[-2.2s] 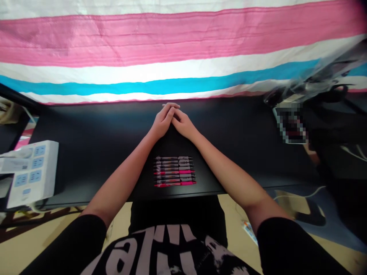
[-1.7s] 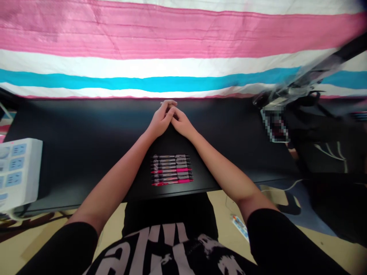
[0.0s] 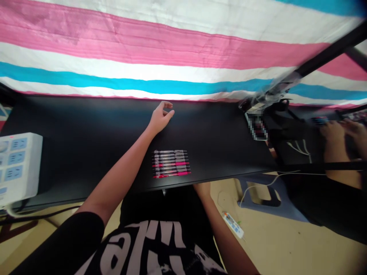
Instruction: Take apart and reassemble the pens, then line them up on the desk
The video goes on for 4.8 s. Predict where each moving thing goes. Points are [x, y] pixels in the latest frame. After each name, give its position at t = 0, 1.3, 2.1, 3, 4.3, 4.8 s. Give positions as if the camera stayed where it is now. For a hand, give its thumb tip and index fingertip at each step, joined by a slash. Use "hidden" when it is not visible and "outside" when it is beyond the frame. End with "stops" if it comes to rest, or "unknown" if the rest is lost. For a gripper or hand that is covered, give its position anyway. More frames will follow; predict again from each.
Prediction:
black gel pen with gray grip: [170, 151] [170, 151] [170, 151] hidden [168, 116] [166, 114]
left hand: [172, 112]/[171, 107] [174, 116]/[173, 109] [153, 118]/[155, 121] [170, 155]/[172, 154] [166, 118]/[167, 118] [164, 115]/[164, 116]
right hand: [195, 177]/[193, 173] [148, 192]/[145, 187] [202, 148]/[185, 140] [172, 156]/[169, 147] [170, 114]/[172, 117] [171, 111]/[173, 115]

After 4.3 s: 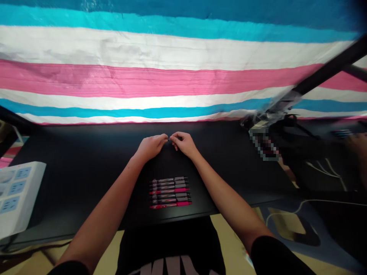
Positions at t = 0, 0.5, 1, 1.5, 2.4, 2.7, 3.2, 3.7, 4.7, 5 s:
right hand: [168, 138]/[171, 140] [168, 135]/[172, 138] [169, 136]/[170, 138] [170, 137]/[172, 135] [170, 139]/[171, 140] [168, 138]/[169, 137] [171, 135]/[171, 133] [183, 126]/[184, 128] [178, 126]/[178, 130] [176, 129]/[174, 129]

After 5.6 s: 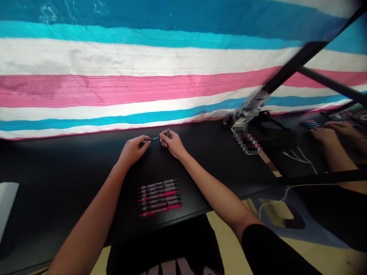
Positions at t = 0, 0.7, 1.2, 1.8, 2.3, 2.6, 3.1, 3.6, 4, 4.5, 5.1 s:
right hand: [159, 134]/[162, 136] [159, 134]/[161, 136] [161, 132]/[161, 137] [160, 135]/[160, 135] [157, 137]/[157, 138] [156, 136]/[158, 139] [171, 124]/[162, 133] [165, 130]/[162, 132] stops

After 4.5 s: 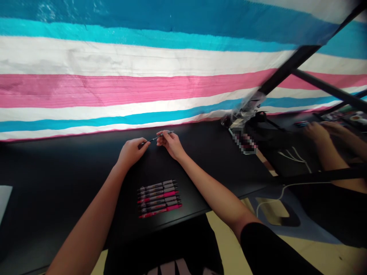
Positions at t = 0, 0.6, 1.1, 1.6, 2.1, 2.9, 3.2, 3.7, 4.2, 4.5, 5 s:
left hand: [149, 143]/[148, 146] [149, 143]/[148, 145] [150, 143]/[149, 146] [150, 144]/[147, 147] [146, 142]/[148, 141] [146, 140]/[148, 140] [145, 140]/[147, 137] [148, 140]/[150, 137] [146, 136]/[151, 140] [148, 139]/[152, 139] [150, 143]/[153, 138]
right hand: [163, 130]/[158, 134] [164, 130]/[158, 134] [161, 133]/[156, 136] [158, 136]/[153, 138] [162, 132]/[159, 134] [160, 136]/[158, 135] [161, 136]/[159, 135] [165, 134]/[163, 134] [165, 131]/[164, 134] stops

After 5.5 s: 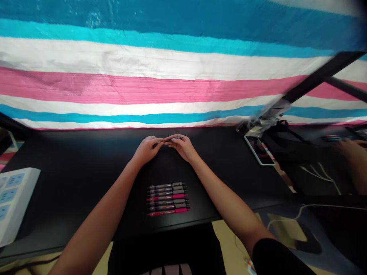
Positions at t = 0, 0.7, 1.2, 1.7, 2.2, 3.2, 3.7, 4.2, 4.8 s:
black gel pen with gray grip: [164, 141] [162, 139] [162, 140] [162, 141] [162, 142] [157, 140] [154, 138] stops
left hand: [162, 143]/[166, 141] [160, 142]/[163, 140] [160, 143]/[162, 140] [160, 144]/[163, 141] [161, 144]/[163, 143] [143, 130]/[157, 136] [138, 132]/[146, 136] stops
right hand: [171, 140]/[169, 139] [168, 139]/[170, 137] [170, 139]/[171, 138] [169, 138]/[172, 145] [170, 137]/[173, 146] [166, 140]/[171, 146] [166, 142]/[168, 144] stops

